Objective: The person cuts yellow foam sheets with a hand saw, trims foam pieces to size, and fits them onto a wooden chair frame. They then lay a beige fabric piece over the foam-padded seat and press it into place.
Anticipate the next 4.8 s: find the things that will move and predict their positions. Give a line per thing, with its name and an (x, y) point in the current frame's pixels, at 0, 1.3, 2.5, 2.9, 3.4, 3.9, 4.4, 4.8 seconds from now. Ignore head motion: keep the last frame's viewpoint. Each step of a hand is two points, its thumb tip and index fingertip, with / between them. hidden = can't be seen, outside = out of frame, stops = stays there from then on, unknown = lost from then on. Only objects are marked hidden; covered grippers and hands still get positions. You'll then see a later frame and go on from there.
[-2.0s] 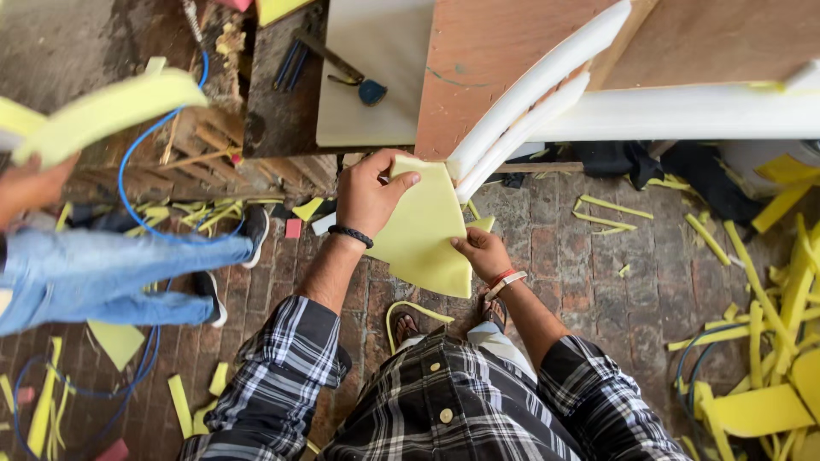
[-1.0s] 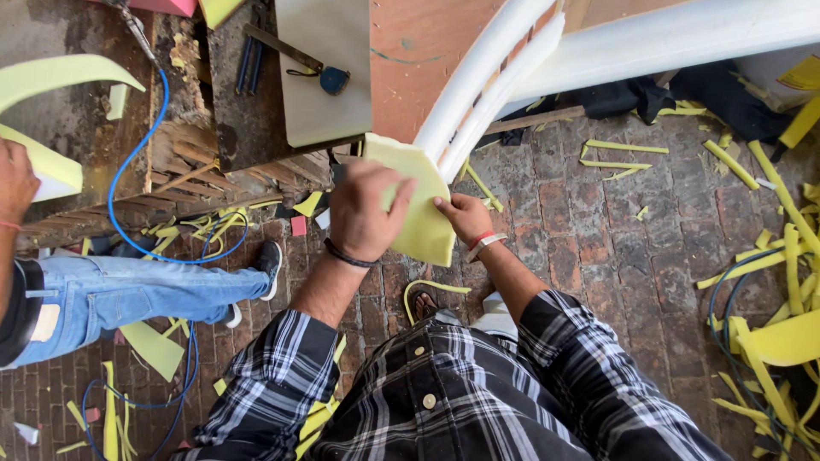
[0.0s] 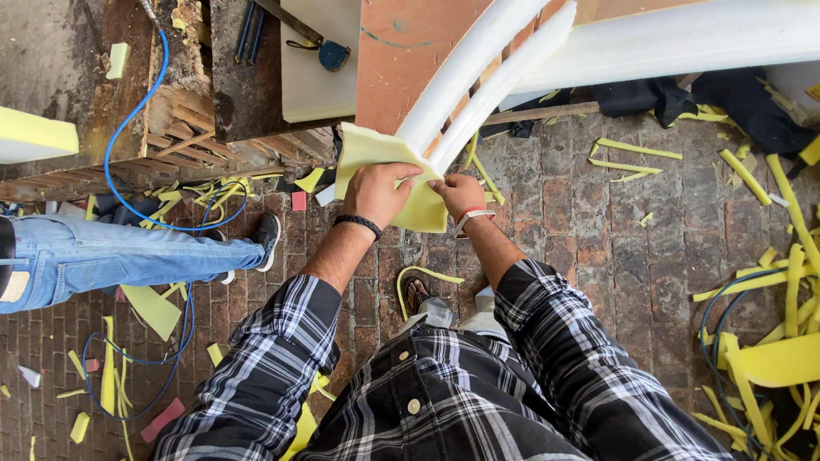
thin yellow foam sheet: (404, 182) (389, 162) (410, 151) (407, 151) (395, 147) (355, 164) (340, 156) (340, 156)
left hand: (412, 181)/(419, 170) (380, 129)/(387, 130) (338, 200)/(346, 197) (337, 209)/(344, 202) (350, 197)/(356, 190) (365, 176)/(368, 168) (335, 181)/(343, 177) (261, 162)/(270, 156)
right hand: (426, 180)/(435, 186) (397, 166)/(394, 161) (398, 186)/(398, 178) (415, 189)/(410, 194) (389, 178)/(387, 169) (356, 136)/(354, 136) (343, 160)/(339, 144) (295, 159)/(297, 152)

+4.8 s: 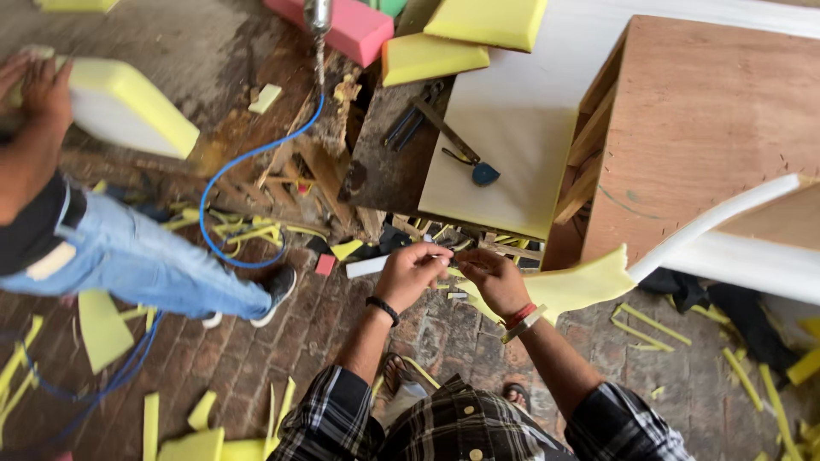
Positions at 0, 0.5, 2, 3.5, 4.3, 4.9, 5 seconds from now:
metal hand saw blade: (445, 131) (445, 131) (583, 212) (588, 349) (603, 326) (583, 345) (575, 330)
thin yellow foam sheet: (564, 287) (564, 287) (564, 287) (558, 309) (552, 322) stops
left hand: (444, 260)/(449, 256) (420, 214)/(426, 213) (484, 284)/(491, 279) (587, 254)/(576, 247) (561, 298)/(555, 282) (559, 295)/(554, 290) (559, 289)/(552, 284)
right hand: (463, 265)/(460, 257) (448, 188)/(452, 184) (605, 332)/(601, 318) (597, 438)/(607, 395) (610, 416)/(622, 377) (581, 434)/(589, 390) (572, 386)/(581, 350)

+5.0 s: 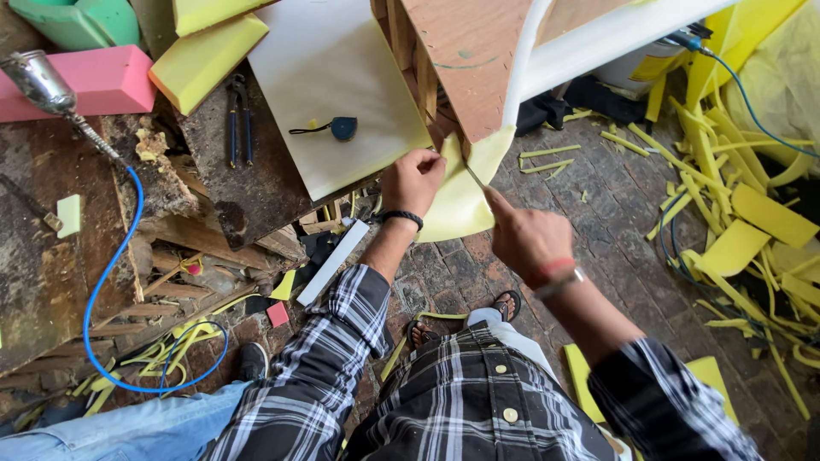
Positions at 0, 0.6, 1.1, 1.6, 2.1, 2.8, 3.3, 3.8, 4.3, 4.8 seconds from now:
metal hand saw blade: (475, 177) (472, 190) (472, 200) (462, 205) (492, 230) (475, 213) (490, 186) (556, 46) outside outside
thin yellow foam sheet: (459, 195) (451, 195) (437, 199) (424, 212) (406, 211) (423, 188) (411, 180) (492, 148) outside outside
foam-padded wooden chair frame: (493, 45) (493, 45) (493, 45) (493, 45) (493, 45) (493, 45) outside outside outside outside
left hand: (444, 158)/(437, 159) (411, 152)/(409, 155) (378, 164)/(377, 167) (358, 183)/(360, 186) (332, 201)/(337, 203) (420, 226)/(405, 226) (441, 180)/(425, 169) (404, 9)/(401, 53) outside outside
right hand: (503, 218)/(491, 189) (511, 224)/(493, 201) (511, 230)/(494, 214) (505, 237)/(491, 222) (535, 269)/(527, 249) (537, 216)/(522, 213) (570, 197)/(546, 191) (609, 113)/(597, 112) outside outside

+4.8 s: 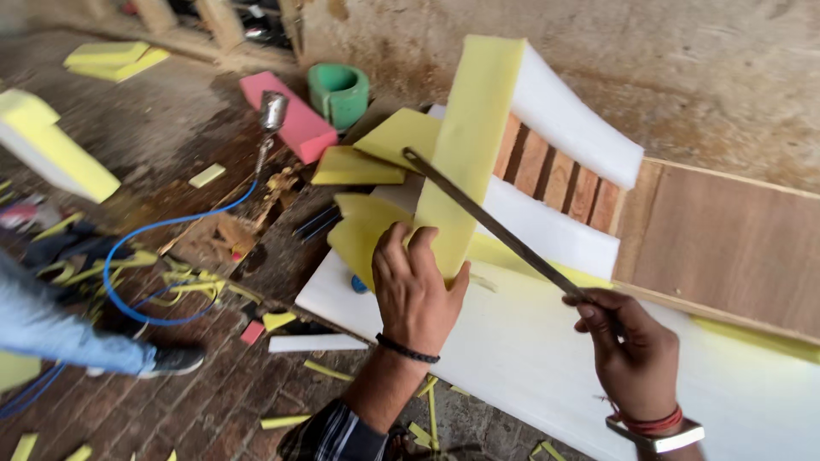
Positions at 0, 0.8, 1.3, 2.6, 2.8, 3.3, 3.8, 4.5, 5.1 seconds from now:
metal hand saw blade: (493, 227) (428, 204) (460, 213) (418, 192) (421, 187) (424, 180) (431, 169) (448, 149) (405, 156)
thin yellow foam sheet: (361, 230) (361, 230) (361, 230) (361, 230) (361, 230) (361, 230) (358, 207) (349, 325) (150, 420)
left hand: (462, 263)/(432, 222) (451, 250)/(435, 219) (446, 256)/(442, 218) (397, 272)/(400, 248) (382, 279)/(386, 256) (418, 241)/(401, 214) (409, 228)/(405, 225) (272, 275)/(272, 281) (198, 326)/(160, 316)
right hand: (580, 310)/(579, 298) (534, 244)/(529, 230) (569, 251)/(564, 236) (516, 234)/(513, 226) (515, 232)/(512, 224) (514, 231)/(512, 223) (517, 229)/(515, 221) (524, 223)/(524, 213) (494, 214)/(495, 215)

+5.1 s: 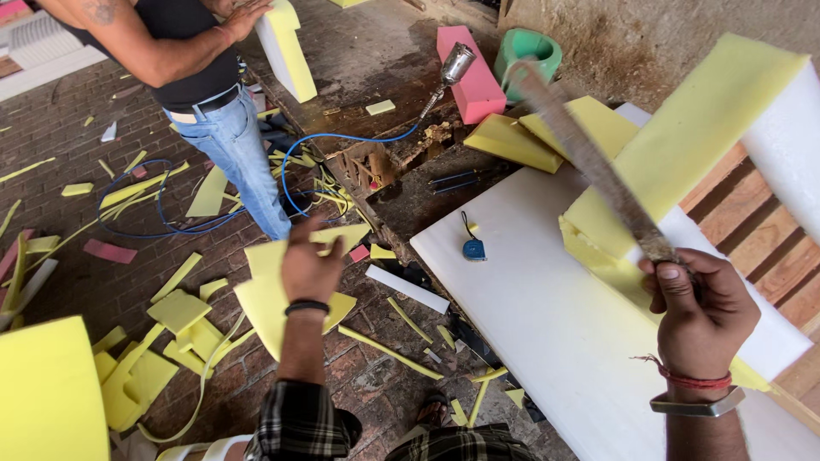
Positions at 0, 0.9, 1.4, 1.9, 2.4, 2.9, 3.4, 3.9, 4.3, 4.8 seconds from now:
metal hand saw blade: (592, 161) (632, 144) (627, 144) (632, 143) (626, 142) (714, 133) (711, 145) (661, 162) (675, 166) (675, 168)
left hand: (341, 239)/(319, 219) (576, 246)/(582, 244) (555, 226)/(556, 220) (515, 245)/(516, 229) (536, 268)/(511, 259) (649, 246)/(640, 172) (675, 212)/(676, 135) (646, 176)/(631, 94) (651, 162)/(629, 87) (622, 189)/(622, 96)
right hand: (671, 263)/(672, 265) (681, 267)/(685, 270) (679, 267)/(681, 267) (682, 266)/(683, 265) (679, 269)/(679, 266) (701, 283)/(700, 267) (687, 286)/(681, 274) (675, 291)/(672, 279) (683, 299)/(681, 287) (688, 298)/(684, 287)

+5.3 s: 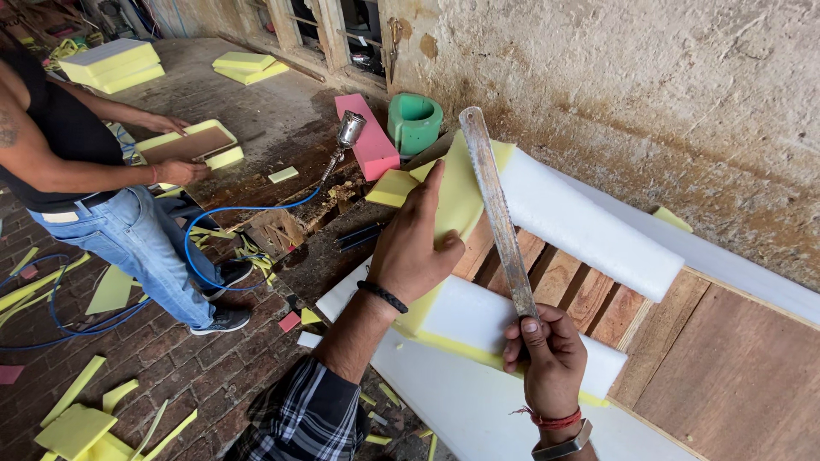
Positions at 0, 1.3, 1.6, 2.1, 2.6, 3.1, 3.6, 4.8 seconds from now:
metal hand saw blade: (498, 214) (530, 217) (530, 216) (510, 235) (490, 267) (501, 271) (550, 295) (551, 229)
left hand: (452, 237)/(434, 161) (473, 250)/(436, 180) (470, 246)/(443, 189) (456, 252)/(429, 194) (463, 266)/(431, 197) (466, 267)/(434, 198) (468, 260)/(424, 191) (469, 252)/(480, 202)
right hand: (531, 321)/(526, 310) (565, 324)/(565, 313) (568, 330)/(569, 318) (564, 334)/(565, 326) (576, 329)/(579, 325) (587, 324)/(590, 321) (634, 348)/(639, 345) (622, 286)/(628, 283)

